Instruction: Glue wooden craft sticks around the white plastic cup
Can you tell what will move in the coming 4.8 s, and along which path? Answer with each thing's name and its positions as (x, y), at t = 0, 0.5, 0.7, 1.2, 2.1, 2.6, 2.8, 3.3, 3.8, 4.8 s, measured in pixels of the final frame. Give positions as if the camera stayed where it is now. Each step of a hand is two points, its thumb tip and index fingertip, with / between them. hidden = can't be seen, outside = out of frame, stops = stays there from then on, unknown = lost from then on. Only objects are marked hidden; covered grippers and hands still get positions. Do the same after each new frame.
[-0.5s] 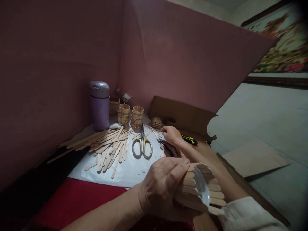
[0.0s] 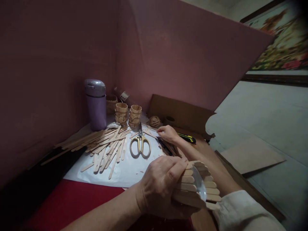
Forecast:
plastic cup covered with craft sticks: (195, 186) (194, 184) (195, 185) (201, 198) (202, 199) (202, 202) (207, 213) outside outside (168, 148)
small ball of jute twine: (171, 139) (171, 139) (171, 139) (181, 118) (164, 127) (164, 127) (164, 127) (164, 127) (164, 127) hidden
left hand: (198, 207)/(194, 163) (199, 207)/(193, 161) (199, 206)/(195, 163) (204, 224)/(205, 174) (200, 220)/(209, 178) (199, 221)/(209, 182) outside/(215, 192) outside/(232, 216) outside/(230, 213) (176, 160)/(162, 135)
right hand: (160, 132)/(156, 132) (157, 126)/(156, 130) (166, 127)/(166, 127) (176, 118)/(180, 114) (171, 143)/(170, 143) (171, 143)/(171, 146) (172, 141)/(172, 144) (176, 149)/(173, 151) (166, 152)/(163, 154) (173, 151)/(170, 151)

